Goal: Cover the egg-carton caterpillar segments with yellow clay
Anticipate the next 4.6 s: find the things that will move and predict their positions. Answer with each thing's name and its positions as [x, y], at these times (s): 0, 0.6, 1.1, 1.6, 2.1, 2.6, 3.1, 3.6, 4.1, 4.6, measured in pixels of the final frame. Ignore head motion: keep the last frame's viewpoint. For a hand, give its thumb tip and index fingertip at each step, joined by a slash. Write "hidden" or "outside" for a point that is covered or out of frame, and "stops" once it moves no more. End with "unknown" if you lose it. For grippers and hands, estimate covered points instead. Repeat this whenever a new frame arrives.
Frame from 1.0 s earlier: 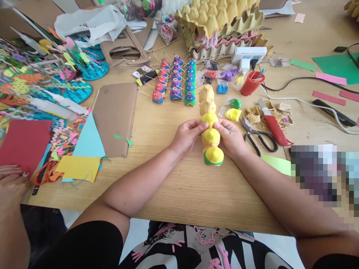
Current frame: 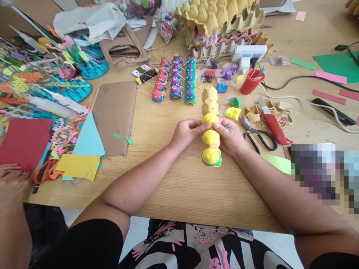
left hand: [213, 123]/[206, 129] [208, 118]/[206, 126] [209, 121]/[207, 122] [208, 121]/[209, 127] [206, 119]/[207, 130] [209, 122]/[207, 130] [209, 122]/[209, 129] [209, 123]/[208, 130] [207, 119]/[206, 129] [207, 117]/[206, 129]
right hand: [214, 121]/[216, 128] [217, 118]/[216, 127] [216, 121]/[216, 127] [220, 118]/[214, 126] [219, 116]/[214, 125] [217, 115]/[212, 122] [218, 116]/[213, 124] stops

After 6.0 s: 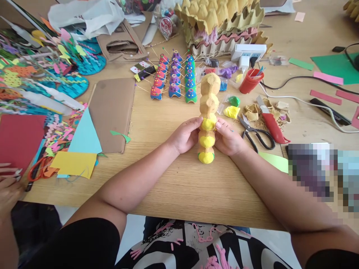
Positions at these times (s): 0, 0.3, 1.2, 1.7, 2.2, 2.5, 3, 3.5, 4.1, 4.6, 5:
left hand: [204, 114]/[207, 122] [206, 115]/[204, 123] [207, 118]/[207, 123] [207, 118]/[205, 125] [208, 119]/[206, 125] [209, 119]/[207, 125] [208, 116]/[207, 123] [209, 115]/[208, 125] [209, 116]/[206, 127] [211, 115]/[207, 127] [202, 107]/[208, 122]
right hand: [214, 121]/[210, 126] [213, 122]/[212, 129] [214, 123]/[210, 126] [211, 118]/[211, 129] [212, 118]/[211, 129] [211, 119]/[208, 128] [211, 119]/[209, 127] [206, 123]/[207, 127] [210, 120]/[208, 127] [208, 122]/[209, 128] [215, 116]/[208, 126]

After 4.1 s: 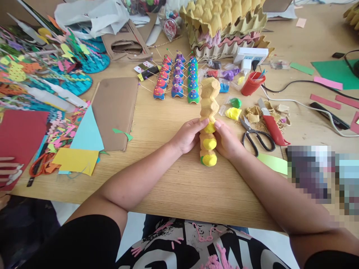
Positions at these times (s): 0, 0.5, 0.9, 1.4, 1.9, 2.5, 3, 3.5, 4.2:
left hand: [212, 116]/[208, 128] [213, 115]/[209, 127] [205, 107]/[210, 122] [210, 118]/[207, 121] [211, 118]/[208, 123] [214, 122]/[207, 125] [211, 119]/[206, 126] [212, 121]/[209, 124] [209, 120]/[207, 127]
right hand: [213, 120]/[209, 127] [211, 122]/[210, 129] [217, 117]/[210, 126] [218, 116]/[212, 125] [214, 120]/[215, 126] [216, 121]/[215, 126] [219, 117]/[213, 126] [218, 114]/[211, 122] [220, 118]/[212, 126]

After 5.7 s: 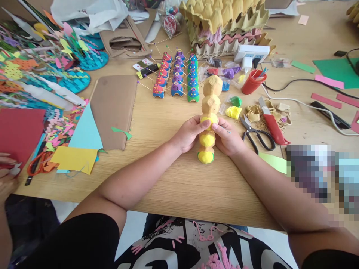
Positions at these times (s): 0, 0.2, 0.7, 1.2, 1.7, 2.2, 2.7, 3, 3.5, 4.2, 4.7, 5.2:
left hand: [214, 118]/[211, 122] [214, 117]/[211, 123] [209, 109]/[211, 120] [214, 119]/[210, 121] [216, 120]/[209, 124] [213, 117]/[210, 122] [214, 120]/[209, 124] [211, 119]/[207, 124] [214, 121]/[204, 127] [205, 115]/[208, 124] [208, 116]/[209, 127] [210, 119]/[204, 129]
right hand: [212, 123]/[211, 126] [212, 122]/[212, 127] [215, 117]/[214, 124] [218, 115]/[215, 122] [218, 117]/[213, 122] [218, 117]/[213, 122] [217, 118]/[213, 123] [213, 122]/[212, 126] [211, 123]/[212, 128] [219, 121]/[214, 124] [218, 121]/[214, 128] [215, 122]/[212, 130]

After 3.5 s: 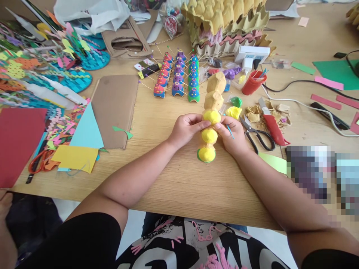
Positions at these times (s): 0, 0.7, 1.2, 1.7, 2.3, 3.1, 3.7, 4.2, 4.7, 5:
left hand: [214, 121]/[204, 127] [206, 115]/[208, 124] [209, 115]/[209, 127] [210, 119]/[205, 129] [210, 119]/[210, 127] [210, 120]/[210, 127] [209, 118]/[209, 127] [209, 118]/[207, 126] [208, 107]/[211, 121] [209, 113]/[208, 120]
right hand: [211, 123]/[212, 128] [219, 121]/[215, 124] [218, 121]/[214, 128] [215, 122]/[213, 130] [214, 122]/[213, 130] [214, 119]/[209, 127] [213, 120]/[211, 129] [213, 119]/[211, 128] [215, 121]/[212, 127] [221, 116]/[213, 124]

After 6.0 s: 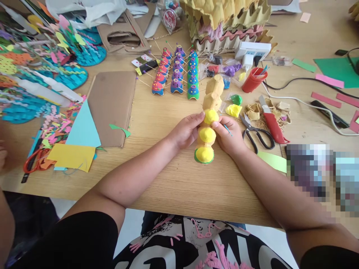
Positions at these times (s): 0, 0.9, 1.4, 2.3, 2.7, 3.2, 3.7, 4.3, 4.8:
left hand: [206, 108]/[208, 117] [213, 118]/[206, 124] [217, 122]/[207, 126] [207, 110]/[208, 124] [208, 109]/[205, 123] [207, 110]/[205, 122] [207, 109]/[206, 123] [211, 112]/[207, 125] [213, 111]/[208, 123]
right hand: [211, 119]/[213, 127] [211, 121]/[214, 125] [219, 116]/[217, 126] [217, 118]/[215, 124] [214, 120]/[213, 126] [213, 120]/[212, 126] [213, 121]/[213, 126] [215, 118]/[212, 122] [211, 117]/[213, 126]

